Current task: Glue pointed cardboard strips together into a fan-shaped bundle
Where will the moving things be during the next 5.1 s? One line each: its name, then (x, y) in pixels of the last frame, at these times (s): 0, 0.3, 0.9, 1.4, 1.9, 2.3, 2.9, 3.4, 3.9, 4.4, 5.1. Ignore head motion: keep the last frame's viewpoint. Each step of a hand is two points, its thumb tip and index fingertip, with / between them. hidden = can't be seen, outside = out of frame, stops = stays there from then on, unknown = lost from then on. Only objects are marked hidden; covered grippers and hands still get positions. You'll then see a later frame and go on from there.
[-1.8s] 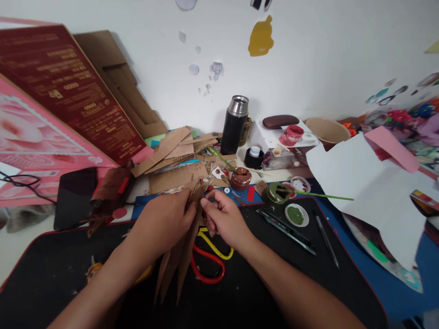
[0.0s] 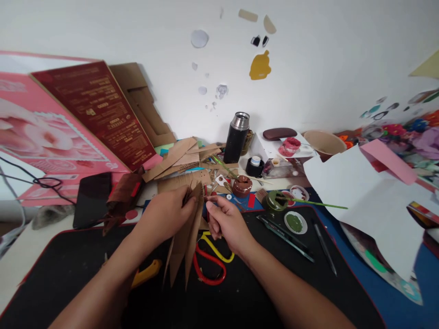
bundle of pointed cardboard strips: (188, 234) (188, 232) (189, 236) (189, 237) (189, 236) (190, 234) (194, 232) (194, 234) (194, 236) (195, 231) (202, 215)
left hand: (192, 197)/(188, 203) (192, 195)/(188, 203) (195, 199)/(190, 207) (197, 200)/(189, 207) (197, 200)/(191, 208) (196, 199)/(193, 207) (198, 200)/(194, 205) (199, 199)/(193, 207) (199, 199)/(192, 208) (201, 195)/(189, 208) (194, 208)/(204, 199)
right hand: (206, 201)/(203, 204) (207, 199)/(204, 203) (205, 202)/(206, 204) (205, 202)/(207, 206) (205, 202)/(208, 205) (206, 201)/(210, 204) (209, 200)/(211, 203) (209, 201)/(211, 203) (209, 201)/(212, 203) (211, 200)/(212, 201) (222, 212)/(207, 202)

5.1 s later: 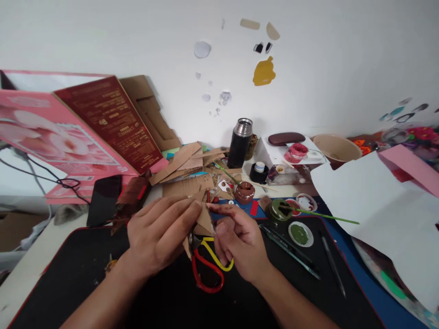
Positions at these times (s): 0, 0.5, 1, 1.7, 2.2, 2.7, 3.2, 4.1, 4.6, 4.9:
bundle of pointed cardboard strips: (198, 225) (196, 226) (193, 219) (196, 221) (186, 237) (193, 233) (193, 238) (188, 244) stops
left hand: (191, 216)/(201, 208) (189, 218)/(199, 207) (191, 213)/(198, 203) (191, 202)/(197, 203) (197, 198)/(191, 206) (194, 198)/(190, 207) (195, 202)/(194, 203) stops
right hand: (216, 224)/(204, 211) (213, 227)/(203, 215) (210, 232)/(195, 208) (208, 227)/(199, 206) (206, 224)/(197, 204) (203, 217)/(199, 203) (201, 213)/(199, 206) (203, 210)/(206, 212) stops

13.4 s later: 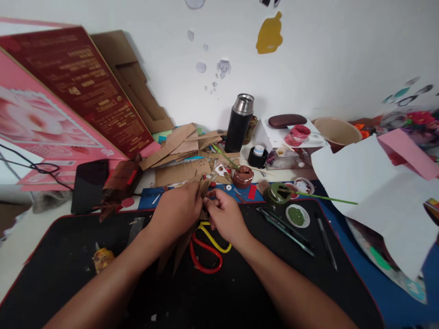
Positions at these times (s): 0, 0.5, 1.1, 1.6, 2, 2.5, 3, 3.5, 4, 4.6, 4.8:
bundle of pointed cardboard strips: (185, 233) (185, 233) (188, 228) (188, 227) (189, 228) (188, 229) (186, 228) (186, 224) (183, 219) (186, 224) (186, 224)
left hand: (197, 193)/(197, 195) (196, 194)/(197, 194) (196, 188)/(196, 196) (200, 188)/(195, 195) (201, 188)/(197, 195) (200, 188)/(195, 195) (196, 187)/(194, 194) (196, 185)/(195, 193) (189, 181)/(191, 186) (195, 186)/(196, 191) (196, 186)/(196, 192)

